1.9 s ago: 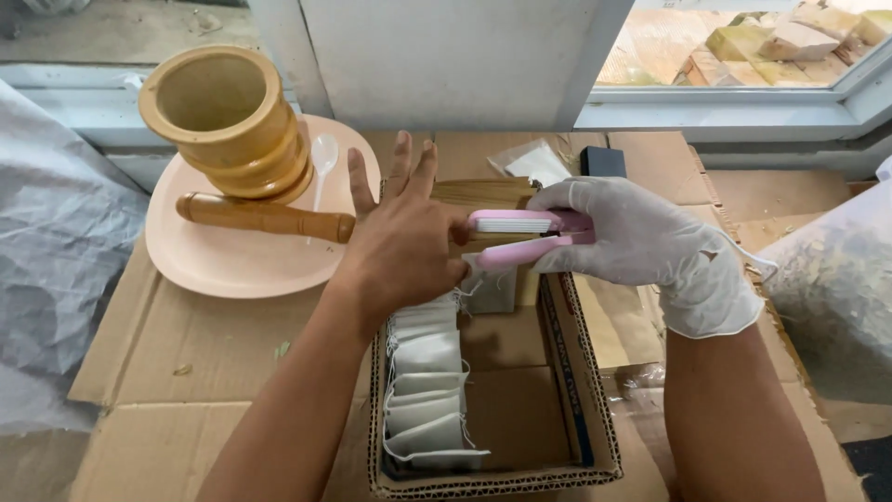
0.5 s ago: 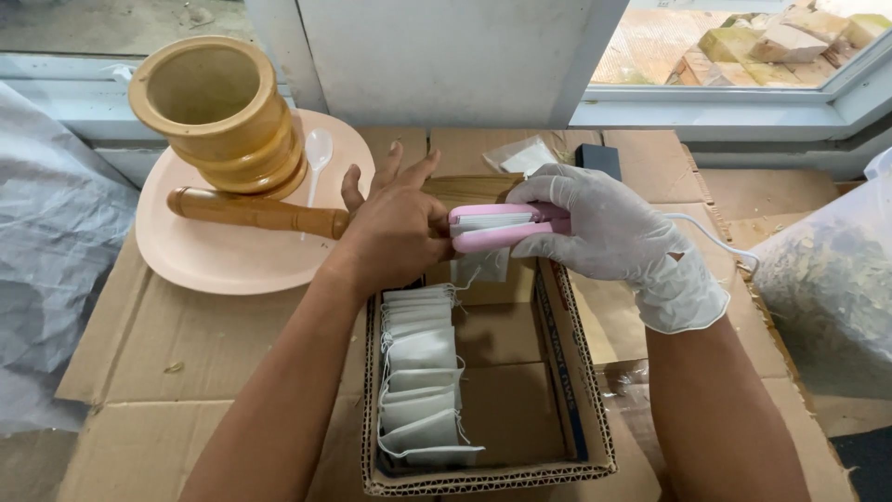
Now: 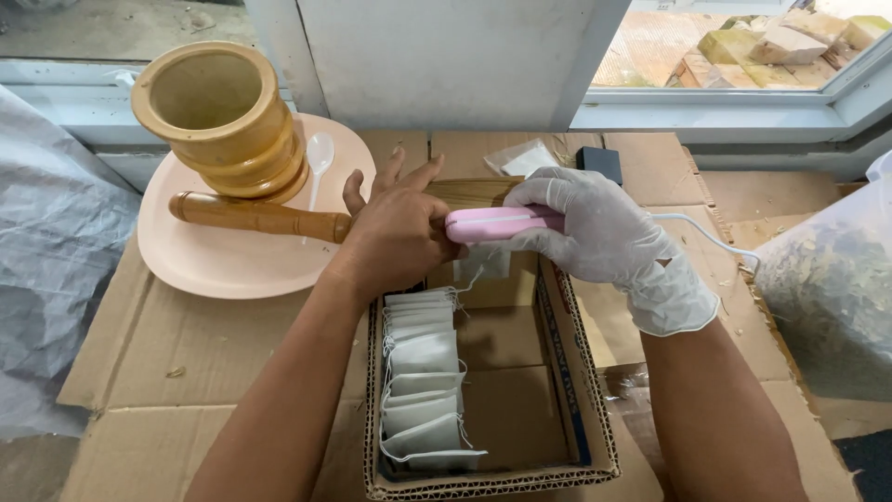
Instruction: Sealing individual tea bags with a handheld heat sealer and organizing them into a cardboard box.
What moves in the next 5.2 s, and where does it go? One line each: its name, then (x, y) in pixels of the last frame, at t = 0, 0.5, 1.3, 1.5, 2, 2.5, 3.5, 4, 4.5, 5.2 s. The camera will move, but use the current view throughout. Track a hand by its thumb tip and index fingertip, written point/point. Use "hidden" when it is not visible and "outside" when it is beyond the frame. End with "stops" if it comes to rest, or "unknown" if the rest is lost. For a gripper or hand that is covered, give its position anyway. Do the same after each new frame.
pink handheld heat sealer: (513, 222) (510, 224) (512, 222) (513, 219) (507, 220) (505, 221) (497, 225) (491, 224) (488, 217) (482, 222)
white tea bag with string: (484, 259) (476, 263) (476, 260) (477, 259) (475, 259) (477, 266) (473, 268) (465, 265) stops
left hand: (463, 249)/(462, 238) (453, 249)/(450, 240) (455, 246)/(449, 238) (457, 243)/(451, 236) (456, 243)/(450, 236) (481, 253)/(466, 217) (478, 251)/(457, 225) (474, 248)/(449, 223) (474, 236)/(452, 217) (472, 244)/(449, 222)
right hand: (505, 248)/(507, 209) (500, 252)/(499, 208) (502, 252)/(499, 205) (503, 249)/(503, 201) (499, 245)/(497, 206) (498, 243)/(498, 208) (490, 247)/(491, 212) (487, 244)/(485, 213) (493, 234)/(499, 203) (487, 228)/(502, 216)

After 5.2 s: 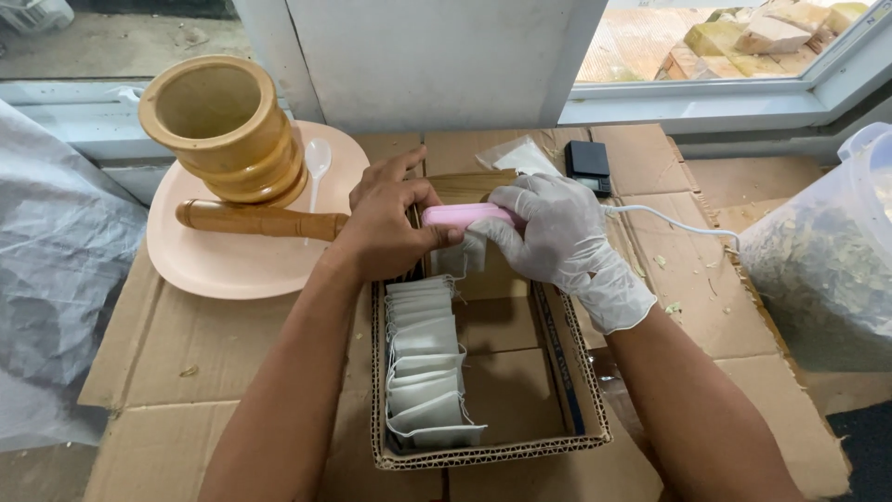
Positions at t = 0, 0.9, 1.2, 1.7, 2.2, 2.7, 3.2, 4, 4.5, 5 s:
left hand: (466, 235)/(444, 216) (465, 233)/(444, 217) (464, 234)/(443, 219) (464, 234)/(443, 220) (465, 232)/(444, 220) (466, 232)/(448, 216) (462, 241)/(450, 218) (460, 213)/(446, 221) stops

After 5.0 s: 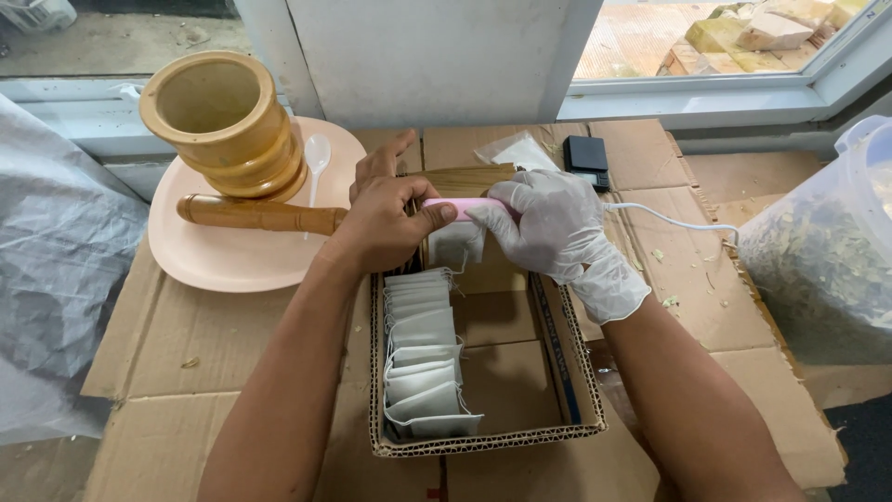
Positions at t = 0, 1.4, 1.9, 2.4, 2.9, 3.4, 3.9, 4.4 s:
pink handheld heat sealer: (474, 206) (482, 207) (488, 206) (502, 210) (529, 213) (627, 227) (714, 238) (712, 239)
white tea bag with string: (456, 243) (466, 245) (472, 290) stops
left hand: (457, 209)/(442, 216) (464, 214)/(454, 214) (468, 218)/(454, 204) (471, 233)/(454, 191) (492, 250)/(476, 153) (554, 241)/(565, 183) (649, 265)/(648, 232) (608, 267)/(618, 212)
right hand: (474, 202)/(497, 212) (480, 210)/(497, 207) (483, 211)/(497, 203) (499, 241)/(495, 184) (515, 246)/(515, 184) (591, 257)/(606, 198) (669, 262)/(712, 242) (671, 273)/(712, 245)

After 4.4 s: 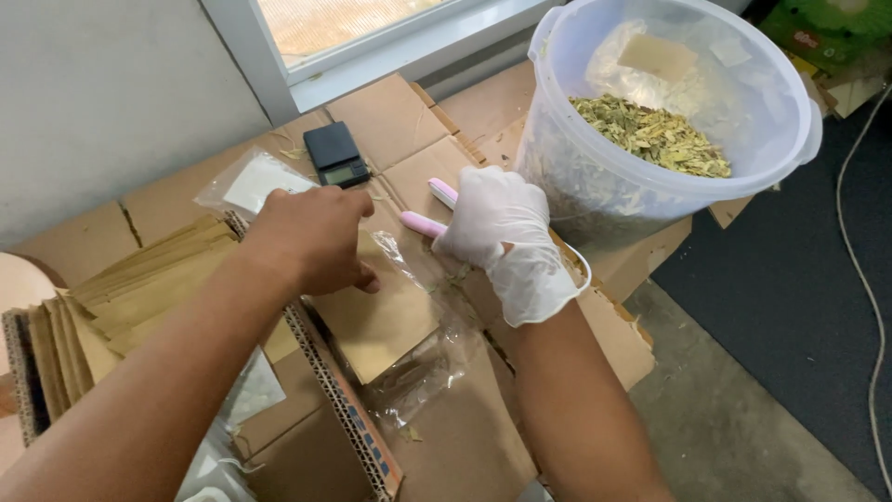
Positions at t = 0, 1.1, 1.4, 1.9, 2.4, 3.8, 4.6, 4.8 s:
pink handheld heat sealer: (438, 216) hidden hidden (396, 295) stops
brown kraft paper pouch: (374, 310) (288, 228) (129, 290) outside (51, 403) (78, 367) (43, 368) (53, 364)
left hand: (376, 278)/(368, 209) (228, 195)/(228, 202) (53, 275)/(12, 292) (66, 406)/outside (48, 385)/(42, 373) (80, 389)/(17, 316) (167, 378)/outside (158, 374)/outside
right hand: (434, 257)/(466, 205) (343, 249)/(352, 218) (249, 244)/(271, 251) (96, 297)/(85, 255) (94, 313)/(67, 277) (138, 299)/(119, 236) (95, 352)/(98, 277) (113, 342)/(108, 264)

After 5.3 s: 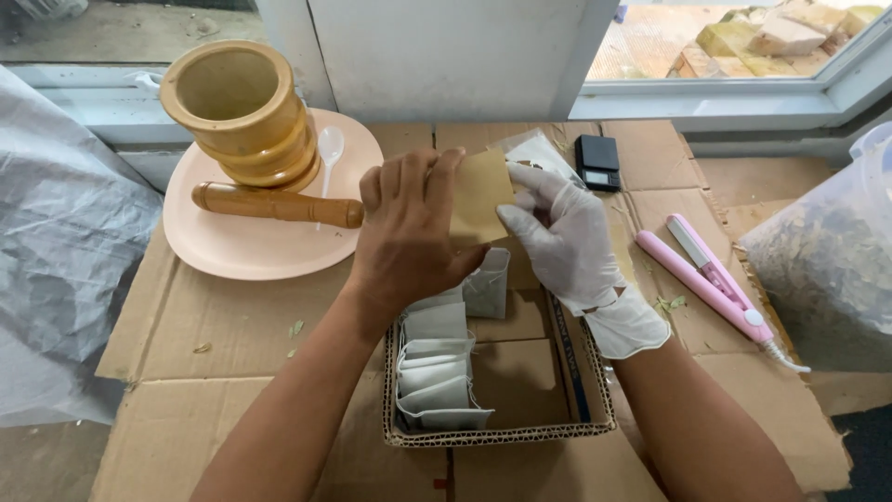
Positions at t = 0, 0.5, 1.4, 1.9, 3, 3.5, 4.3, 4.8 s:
brown kraft paper pouch: (471, 198) (480, 184) (468, 177) (463, 182) (489, 200) (495, 197) (476, 185) (480, 192)
left hand: (504, 239)/(454, 159) (485, 255)/(514, 181) (476, 210)/(499, 187) (488, 217)/(514, 177) (503, 228)/(485, 148) (497, 231)/(455, 138) (469, 217)/(454, 145) (510, 241)/(465, 151)
right hand: (502, 209)/(499, 166) (496, 218)/(511, 161) (487, 220)/(496, 201) (476, 216)/(483, 209) (501, 212)/(496, 204) (494, 218)/(494, 199) (500, 216)/(483, 191) (500, 220)/(502, 237)

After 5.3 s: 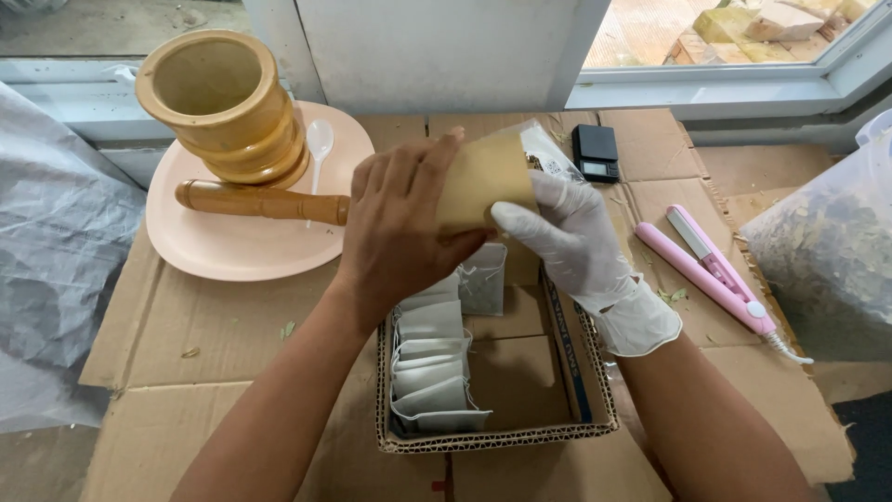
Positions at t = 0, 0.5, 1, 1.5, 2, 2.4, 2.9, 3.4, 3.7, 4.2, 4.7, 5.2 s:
white tea bag with string: (482, 280) (482, 280) (479, 280) (486, 238) (488, 253) (485, 267) (490, 259) (517, 201) (534, 191) (542, 162) (505, 245) (507, 248)
brown kraft paper pouch: (471, 184) (450, 175) (440, 163) (440, 160) (442, 164) (442, 163) (448, 166) (442, 169) (449, 172) (458, 186) (469, 191) (470, 188)
left hand: (502, 226)/(455, 136) (470, 215)/(430, 139) (459, 208)/(408, 126) (473, 195)/(403, 123) (467, 199)/(409, 127) (462, 199)/(410, 125) (465, 201)/(416, 123) (440, 215)/(420, 124) (452, 222)/(423, 121) (462, 229)/(445, 127) (502, 232)/(479, 135) (491, 223)/(526, 188)
right hand: (500, 209)/(486, 202) (513, 193)/(509, 173) (475, 286)/(509, 191) (490, 208)/(509, 170) (492, 219)/(507, 178) (474, 234)/(503, 212) (487, 240)/(512, 223) (548, 167)/(553, 122) (570, 161)/(564, 139) (569, 156)/(567, 140) (498, 197)/(502, 219) (495, 203)/(489, 224)

